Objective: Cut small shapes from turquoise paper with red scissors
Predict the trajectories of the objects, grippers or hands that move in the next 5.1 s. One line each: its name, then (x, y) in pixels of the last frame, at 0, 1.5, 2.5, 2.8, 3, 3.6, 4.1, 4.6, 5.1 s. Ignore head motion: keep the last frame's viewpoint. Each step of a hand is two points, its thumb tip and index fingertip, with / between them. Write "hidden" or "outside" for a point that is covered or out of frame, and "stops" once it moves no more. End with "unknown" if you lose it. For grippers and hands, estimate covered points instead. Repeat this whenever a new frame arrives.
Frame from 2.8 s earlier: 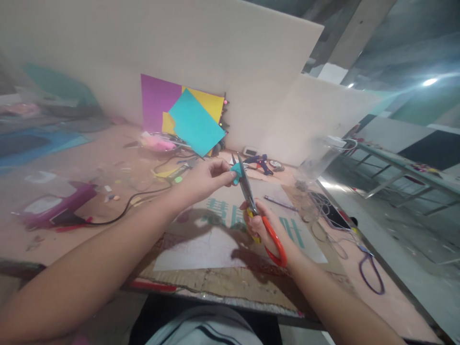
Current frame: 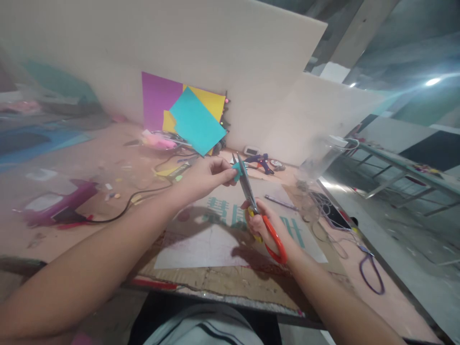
left hand: (241, 172)/(232, 178) (243, 174)/(232, 181) (240, 171)/(231, 178) (240, 170)/(231, 177) (239, 169)/(231, 176) (240, 170)/(233, 177) (243, 182)/(238, 186) (243, 182)/(238, 188) (242, 178)/(236, 183)

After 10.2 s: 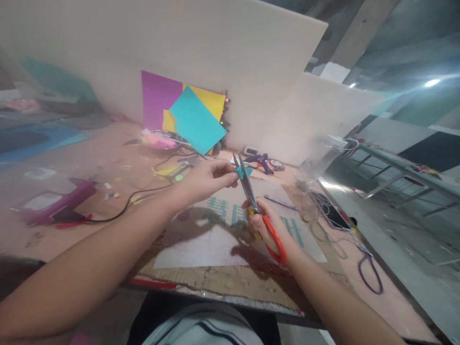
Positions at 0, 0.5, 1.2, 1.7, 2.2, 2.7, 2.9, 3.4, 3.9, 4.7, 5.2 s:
left hand: (240, 177)/(235, 183) (239, 176)/(234, 184) (239, 175)/(232, 183) (238, 174)/(233, 181) (236, 172)/(231, 179) (235, 170)/(231, 177) (235, 170)/(230, 177) (234, 167)/(229, 175) (238, 172)/(232, 178) (240, 178)/(233, 181) (241, 178)/(234, 181)

